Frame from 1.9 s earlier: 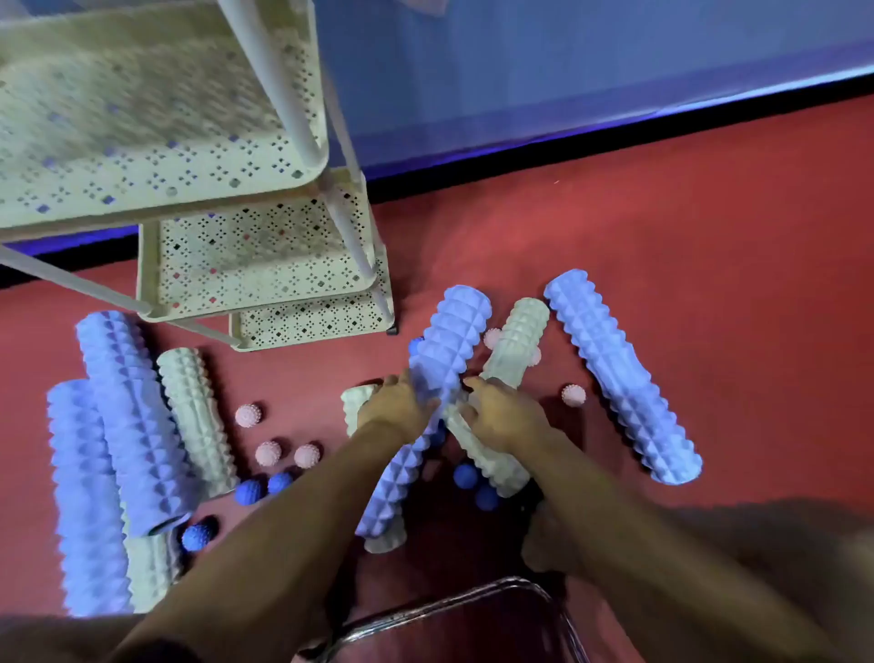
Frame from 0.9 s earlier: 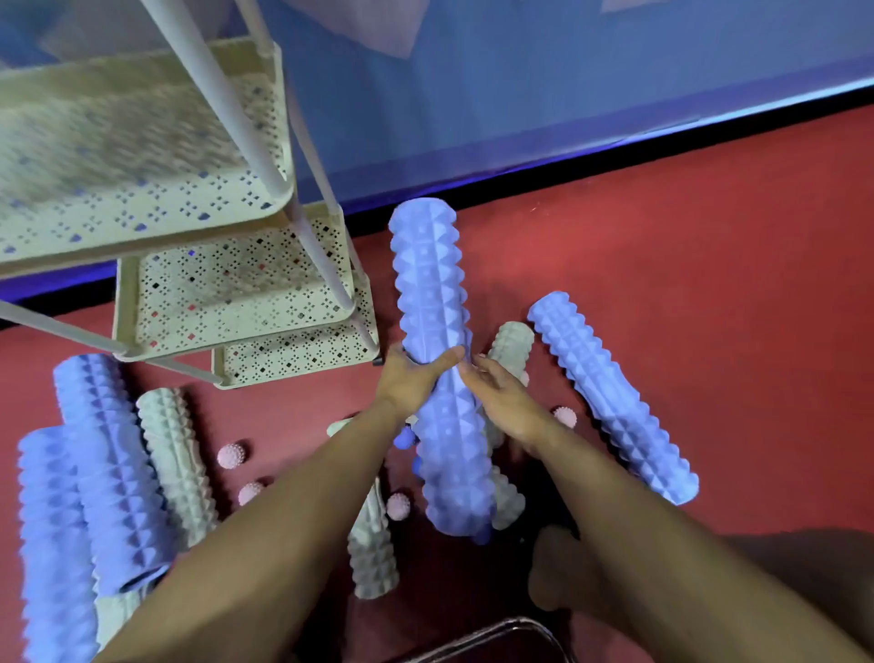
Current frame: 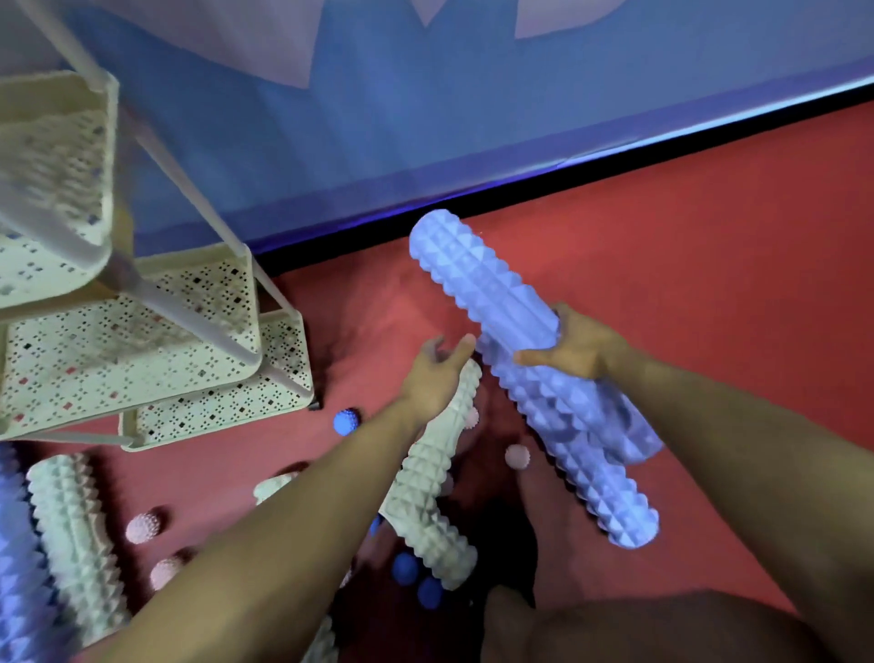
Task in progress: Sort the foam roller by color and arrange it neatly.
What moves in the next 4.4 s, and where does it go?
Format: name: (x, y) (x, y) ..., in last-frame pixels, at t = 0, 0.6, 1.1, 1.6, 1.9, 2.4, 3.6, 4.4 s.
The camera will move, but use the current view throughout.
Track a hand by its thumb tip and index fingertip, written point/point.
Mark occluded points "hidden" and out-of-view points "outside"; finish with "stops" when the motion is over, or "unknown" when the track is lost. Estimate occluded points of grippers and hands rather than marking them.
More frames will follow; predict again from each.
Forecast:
long blue foam roller: (533, 335) (594, 389) (584, 394) (581, 420) (585, 420) (628, 530) stops
long blue foam roller: (571, 444) (571, 444) (571, 444) (576, 396) (564, 419) (535, 441) stops
long blue foam roller: (16, 574) (16, 574) (16, 574) (16, 574) (16, 574) (16, 574) (16, 574) outside
left hand: (471, 335)/(446, 336) (493, 389)/(476, 383) (526, 404)/(529, 415) (537, 423)/(531, 414) (527, 410)/(528, 408) (363, 461)/(348, 407) outside outside
right hand: (517, 358)/(540, 320) (586, 412)/(618, 378) (555, 404)/(602, 375) (567, 417)/(600, 395) (561, 398)/(583, 359) (395, 419)/(389, 349) outside outside

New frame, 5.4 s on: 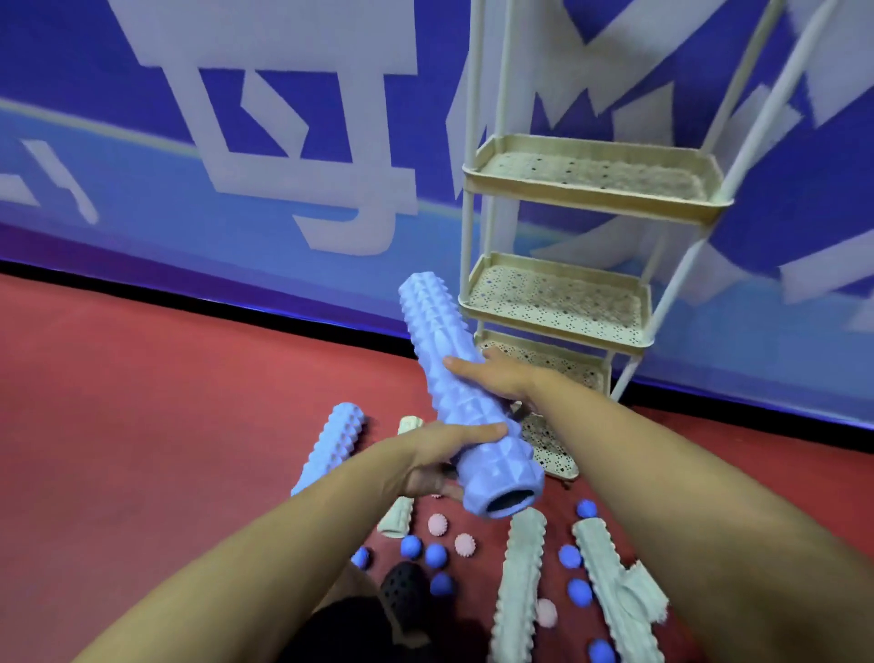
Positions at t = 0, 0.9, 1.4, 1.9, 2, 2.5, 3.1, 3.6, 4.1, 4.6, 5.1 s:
long blue foam roller: (467, 394) (843, 503) outside (839, 621) (841, 623) (842, 640) stops
long blue foam roller: (328, 451) (328, 451) (328, 451) (328, 451) (328, 451) (328, 451) (328, 451) (328, 451) (314, 483) (314, 482) (328, 393)
left hand: (508, 432)/(509, 442) (789, 510)/(760, 485) (793, 529)/(756, 492) (744, 528)/(718, 495) (739, 525)/(714, 493) (709, 472)/(686, 435) (458, 399)/(438, 368) (306, 450)/(288, 436) (312, 513)/(291, 508) (318, 514)/(287, 509) (309, 427)/(292, 397)
right hand: (442, 358)/(468, 361) (833, 524)/(851, 485) outside (802, 612)/(859, 647) (804, 612)/(866, 646) (768, 485)/(773, 462) (500, 401)/(501, 366) (358, 421)/(360, 392) (350, 448)/(351, 425) (363, 459)/(366, 440) (368, 397)/(371, 368)

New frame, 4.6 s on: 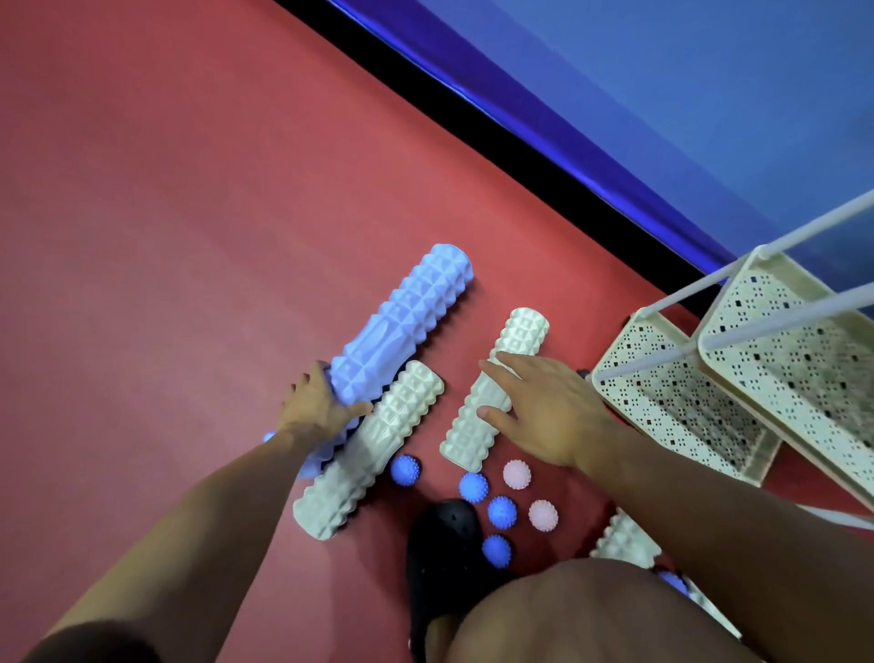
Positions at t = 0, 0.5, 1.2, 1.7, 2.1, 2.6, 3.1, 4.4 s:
long blue foam roller: (376, 355) (457, 268) outside hidden outside outside outside outside
left hand: (371, 407)/(330, 375) (419, 339)/(394, 244) unknown
right hand: (479, 402)/(483, 356) (592, 359)/(607, 276) unknown

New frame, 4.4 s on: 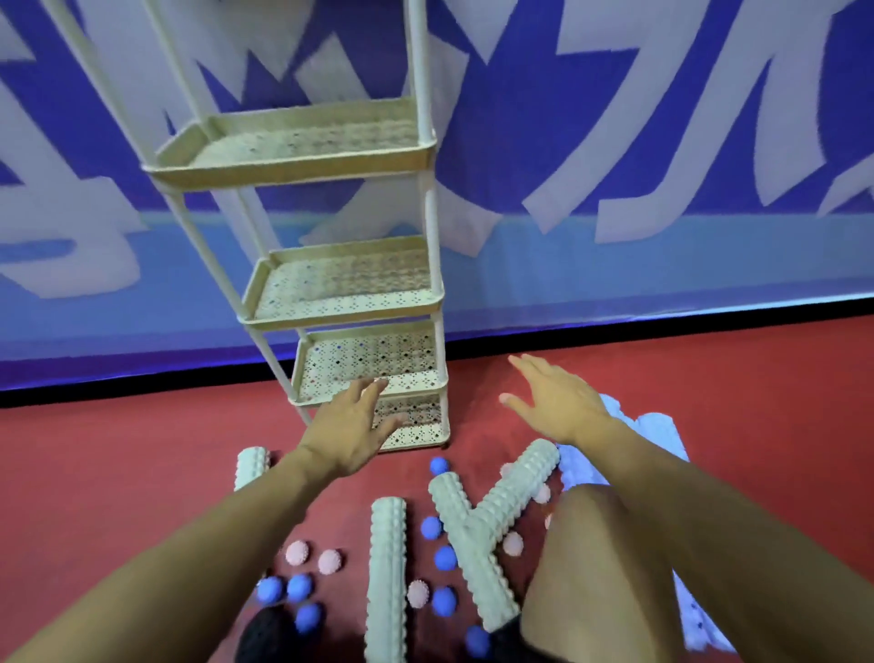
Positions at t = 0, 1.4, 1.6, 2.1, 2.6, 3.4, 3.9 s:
short white foam roller: (511, 495) (510, 476) (507, 469) (516, 408) (554, 416) (536, 452) (521, 432)
left hand: (407, 409)/(385, 380) (462, 454)/(450, 437) (465, 444)/(454, 429) (465, 443)/(455, 426) (522, 518)/(533, 513) (488, 536)/(495, 517) (462, 492)/(449, 473)
right hand: (503, 392)/(513, 351) (500, 471)/(543, 486) (493, 455)/(524, 478) (505, 415)/(526, 416) (544, 426)/(562, 425) (536, 478)/(551, 470) (492, 489)/(508, 474)

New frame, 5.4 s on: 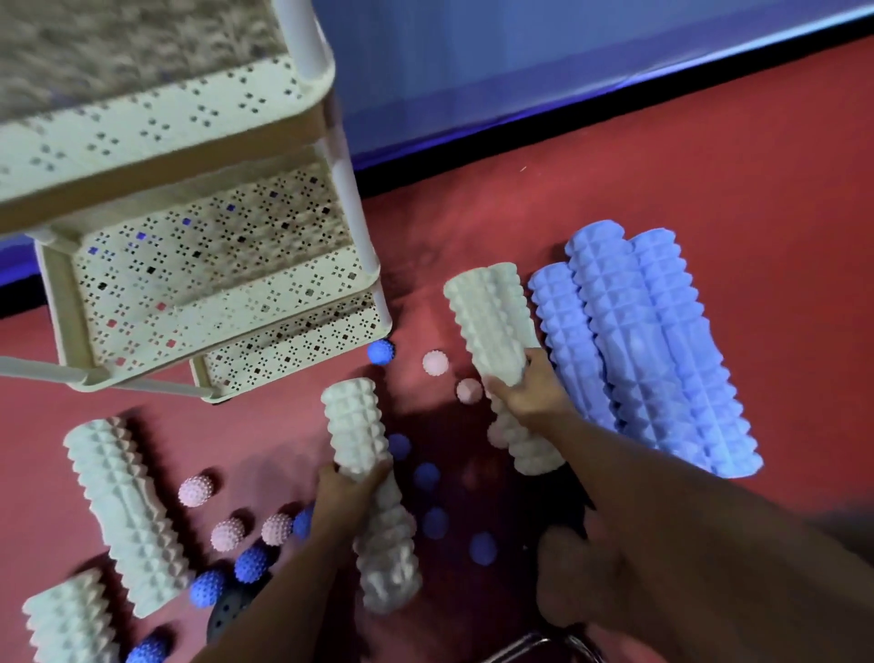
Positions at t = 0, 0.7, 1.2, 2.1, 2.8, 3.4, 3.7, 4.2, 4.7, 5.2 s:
short white foam roller: (503, 369) (554, 334) stops
short white foam roller: (371, 492) (449, 424) (537, 381) (491, 422) (467, 360) (479, 368) (483, 371) (477, 372) (456, 357) (456, 357)
pink spiky massage ball: hidden hidden hidden hidden hidden (400, 401) (379, 422) (358, 458) stops
pink spiky massage ball: hidden hidden hidden hidden hidden hidden (452, 406) (428, 426) (409, 430) (409, 430)
left hand: (389, 462)/(366, 468) (461, 398)/(457, 399) (507, 350)/(526, 364) (410, 405)/(416, 427) (414, 390)/(417, 406) (413, 391)/(418, 415) (425, 404)/(426, 410) (426, 429)/(421, 412) (400, 411)/(391, 389) (84, 549)/(61, 485)
right hand: (488, 384)/(514, 366) (526, 329)/(537, 326) (514, 380)/(509, 369) (465, 421)/(476, 405) (448, 362)/(468, 348) (454, 353)/(485, 340) (461, 353)/(486, 345) (463, 370)/(490, 343) (431, 378)/(441, 337) (172, 509)/(157, 419)

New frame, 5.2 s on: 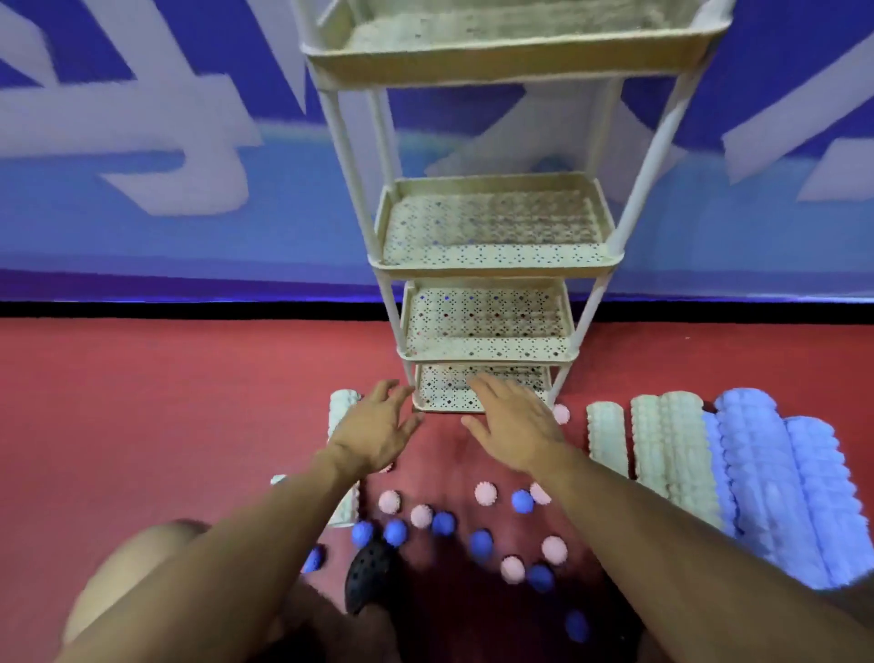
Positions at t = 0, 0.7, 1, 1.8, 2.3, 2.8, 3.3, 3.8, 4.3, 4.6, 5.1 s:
short white foam roller: (343, 458) (343, 458) (343, 458) (338, 452) (336, 441) (311, 334) (405, 298) (693, 380) (704, 448) (655, 459) (647, 460)
short white foam roller: (273, 515) (273, 515) (273, 515) (280, 561) (270, 555) (225, 409) (245, 328) (502, 381) (590, 432) (575, 442) (589, 464)
left hand: (420, 414)/(410, 387) (196, 424)/(188, 397) (247, 462)/(237, 446) (287, 530)/(263, 523) (281, 515)/(256, 522) (235, 382)/(211, 378) (272, 325)/(231, 281) (575, 388)/(524, 335) (655, 411)/(624, 396) (634, 410)/(589, 406) (639, 430)/(592, 425)
right hand: (465, 411)/(468, 372) (283, 420)/(285, 373) (308, 434)/(312, 399) (323, 465)/(359, 458) (319, 453)/(352, 448) (296, 353)/(325, 335) (389, 336)/(425, 289) (676, 416)/(706, 374) (685, 445)/(722, 448) (636, 453)/(674, 466) (646, 466)/(665, 471)

